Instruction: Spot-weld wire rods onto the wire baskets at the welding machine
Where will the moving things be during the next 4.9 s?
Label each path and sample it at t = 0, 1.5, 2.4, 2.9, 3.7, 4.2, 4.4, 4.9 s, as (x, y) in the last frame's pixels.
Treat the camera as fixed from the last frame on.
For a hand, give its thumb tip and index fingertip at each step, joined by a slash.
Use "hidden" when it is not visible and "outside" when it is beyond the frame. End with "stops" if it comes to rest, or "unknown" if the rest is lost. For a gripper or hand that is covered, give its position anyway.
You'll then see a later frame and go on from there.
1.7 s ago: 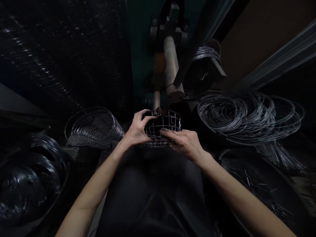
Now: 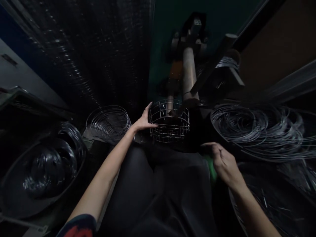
oval wire basket: (169, 122) (169, 132) (167, 128) (168, 123) (167, 118) (172, 132) (160, 152) (101, 112)
oval wire basket: hidden hidden hidden hidden hidden (166, 110) (167, 119) (169, 148)
left hand: (159, 127)/(151, 102) (169, 142)/(172, 123) (171, 131)/(172, 110) (172, 124)/(171, 101) (161, 97)/(163, 91) (166, 124)/(166, 123) (151, 136)/(152, 138) (97, 115)/(97, 117)
right hand: (213, 145)/(202, 147) (176, 143)/(171, 137) (179, 130)/(173, 126) (183, 120)/(180, 119) unknown

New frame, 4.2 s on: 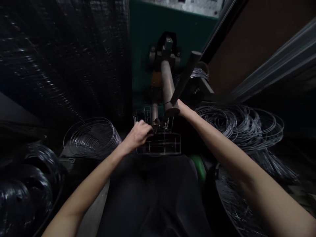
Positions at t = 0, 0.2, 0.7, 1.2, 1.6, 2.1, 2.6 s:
oval wire basket: (158, 142) (147, 167) (79, 128) (90, 137) (88, 135) stops
oval wire basket: (151, 118) (152, 128) (156, 160) (163, 202) (156, 187) (153, 183) (163, 198)
left hand: (152, 134)/(152, 134) (137, 151)/(138, 152) (72, 135)/(72, 136) (101, 150)/(100, 147) (126, 173)/(128, 164) (133, 163)/(132, 160) (141, 179)/(145, 156)
right hand: (169, 107)/(165, 110) (169, 118)/(165, 120) (171, 152)/(166, 153) (186, 182)/(177, 175) (211, 106)/(208, 106) (208, 79)/(202, 79) (269, 178)/(269, 161)

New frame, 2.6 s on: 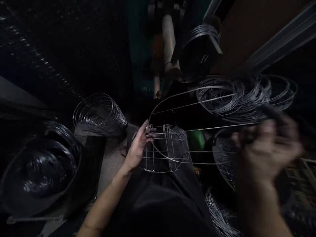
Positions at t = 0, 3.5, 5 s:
oval wire rings: (202, 125) (160, 145) (162, 148)
left hand: (145, 135)/(147, 121) (6, 168)/(6, 158) (133, 140)/(133, 134)
right hand: (261, 120)/(265, 107) (188, 130)/(185, 132) (184, 139)/(183, 137)

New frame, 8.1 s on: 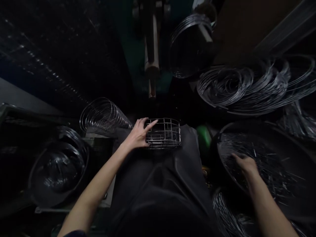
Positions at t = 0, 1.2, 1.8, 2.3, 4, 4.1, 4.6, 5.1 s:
oval wire basket: (162, 134) (158, 120) (157, 112) (156, 108) (150, 98) (151, 99) (149, 116) (155, 111)
left hand: (150, 143)/(155, 121) (149, 132)/(150, 113) (148, 124)/(149, 104) (146, 119)/(148, 97) (140, 112)/(127, 89) (138, 112)/(125, 90) (147, 129)/(144, 108) (150, 123)/(148, 102)
right hand: (233, 152)/(233, 154) (158, 132)/(152, 126) (158, 122)/(152, 118) (156, 113)/(152, 110) unknown

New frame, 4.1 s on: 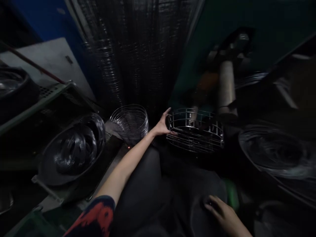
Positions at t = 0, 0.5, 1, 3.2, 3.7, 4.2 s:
oval wire basket: (195, 130) (190, 149) (196, 145) (193, 137) (189, 173) (189, 161)
left hand: (176, 136)/(168, 108) (179, 158)/(187, 137) (184, 153)/(191, 132) (180, 139)/(169, 113) (180, 181)/(181, 143) (181, 169)/(184, 146)
right hand: (208, 195)/(206, 197) (195, 158)/(192, 157) (199, 154)/(193, 144) unknown

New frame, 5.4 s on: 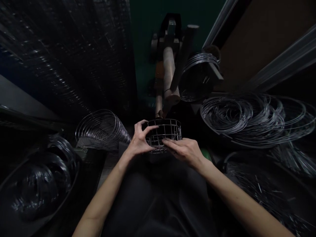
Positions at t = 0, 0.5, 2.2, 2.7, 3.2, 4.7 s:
oval wire basket: (163, 136) (161, 133) (156, 122) (156, 140) (159, 136) (155, 127)
left hand: (158, 147)/(157, 127) (157, 140)/(156, 120) (148, 132)/(135, 109) (158, 151)/(161, 131) (158, 148)/(160, 126) (157, 130)/(156, 109)
right hand: (169, 145)/(162, 141) (165, 137)/(161, 134) (191, 171)/(190, 173) (166, 149)/(165, 148) unknown

